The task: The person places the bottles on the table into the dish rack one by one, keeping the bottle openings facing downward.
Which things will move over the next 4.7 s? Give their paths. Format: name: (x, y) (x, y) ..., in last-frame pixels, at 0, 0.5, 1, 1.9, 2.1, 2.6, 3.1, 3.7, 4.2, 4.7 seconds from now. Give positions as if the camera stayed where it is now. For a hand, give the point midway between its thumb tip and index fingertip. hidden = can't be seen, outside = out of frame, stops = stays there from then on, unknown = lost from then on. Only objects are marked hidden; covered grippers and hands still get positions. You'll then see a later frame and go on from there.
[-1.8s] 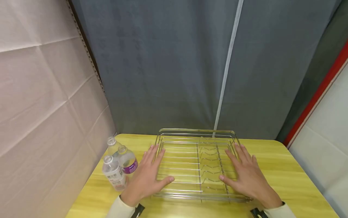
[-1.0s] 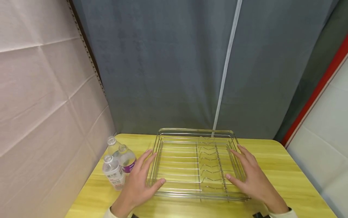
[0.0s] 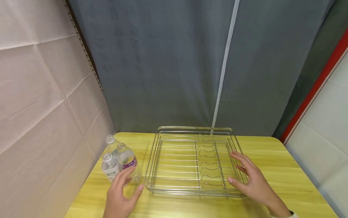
plastic bottle with white and pink label: (113, 171) (113, 171) (113, 171) (113, 171) (113, 170) (113, 171) (107, 175) (108, 177) (114, 179) (130, 173)
left hand: (137, 178) (114, 179) (106, 178) (108, 172) (110, 171) (109, 173) (103, 176) (102, 180) (108, 181) (126, 173)
right hand: (229, 166) (236, 163) (239, 163) (244, 163) (246, 165) (246, 165) (246, 165) (246, 165) (248, 161) (246, 155)

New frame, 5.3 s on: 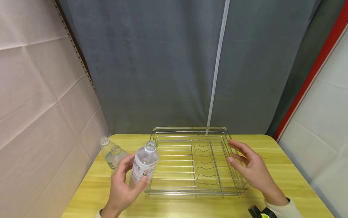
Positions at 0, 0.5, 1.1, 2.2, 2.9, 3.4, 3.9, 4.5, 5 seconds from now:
plastic bottle with white and pink label: (143, 168) (159, 164) (178, 172) (186, 175) (190, 162) (187, 149) (185, 148) (182, 145) (178, 138)
left hand: (140, 167) (161, 163) (182, 172) (189, 176) (171, 153) (175, 151) (177, 149) (175, 144) (174, 136)
right hand: (229, 150) (217, 151) (202, 167) (198, 175) (206, 162) (204, 155) (203, 155) (204, 153) (214, 152)

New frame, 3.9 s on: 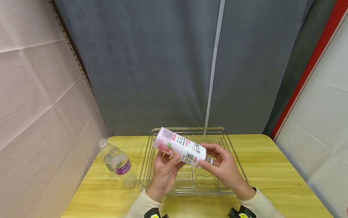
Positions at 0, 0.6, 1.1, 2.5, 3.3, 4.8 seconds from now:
plastic bottle with white and pink label: (183, 148) (180, 145) (176, 138) (180, 132) (185, 134) (185, 135)
left hand: (175, 149) (174, 144) (172, 136) (177, 127) (182, 130) (178, 127)
right hand: (201, 155) (202, 153) (212, 151) (235, 154) (238, 157) (238, 159)

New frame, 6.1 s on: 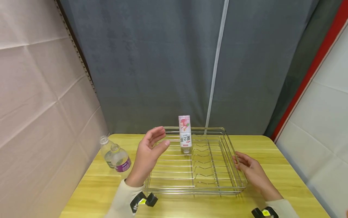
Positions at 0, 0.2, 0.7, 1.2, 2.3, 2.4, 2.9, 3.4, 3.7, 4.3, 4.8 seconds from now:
clear plastic bottle with purple label: (124, 166) (124, 166) (124, 166) (124, 166) (124, 166) (124, 165) (123, 166) (122, 165) (122, 164) (127, 160) (139, 154)
left hand: (165, 136) (154, 141) (129, 155) (112, 164) (121, 164) (121, 164) (120, 165) (119, 163) (120, 162) (126, 156) (141, 150)
right hand: (238, 159) (237, 158) (237, 159) (238, 158) (237, 158) (237, 158) (237, 158) (239, 157) (245, 154) (240, 150) (228, 150)

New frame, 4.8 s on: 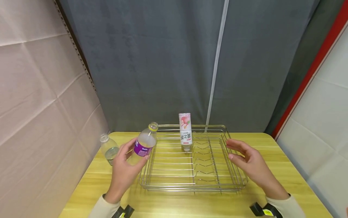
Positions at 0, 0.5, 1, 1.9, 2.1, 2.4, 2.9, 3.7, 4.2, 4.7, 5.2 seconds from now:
clear plastic bottle with purple label: (140, 152) (159, 152) (175, 164) (184, 177) (184, 176) (185, 174) (188, 163) (181, 152) (180, 152) (175, 148) (164, 139)
left hand: (142, 148) (161, 153) (180, 166) (190, 178) (190, 178) (183, 172) (167, 153) (174, 149) (176, 149) (172, 145) (160, 137)
right hand: (229, 148) (219, 151) (207, 158) (195, 176) (195, 175) (197, 174) (203, 165) (199, 160) (196, 161) (199, 158) (213, 151)

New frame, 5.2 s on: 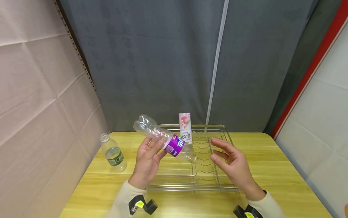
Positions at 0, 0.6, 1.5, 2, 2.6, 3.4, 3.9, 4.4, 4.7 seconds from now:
clear plastic bottle with purple label: (164, 139) (155, 130) (168, 125) (171, 127) (172, 129) stops
left hand: (160, 137) (152, 128) (166, 120) (169, 122) (170, 123) (171, 124) (169, 122) (169, 120) (166, 120)
right hand: (213, 150) (225, 144) (231, 146) (234, 149) (236, 151) stops

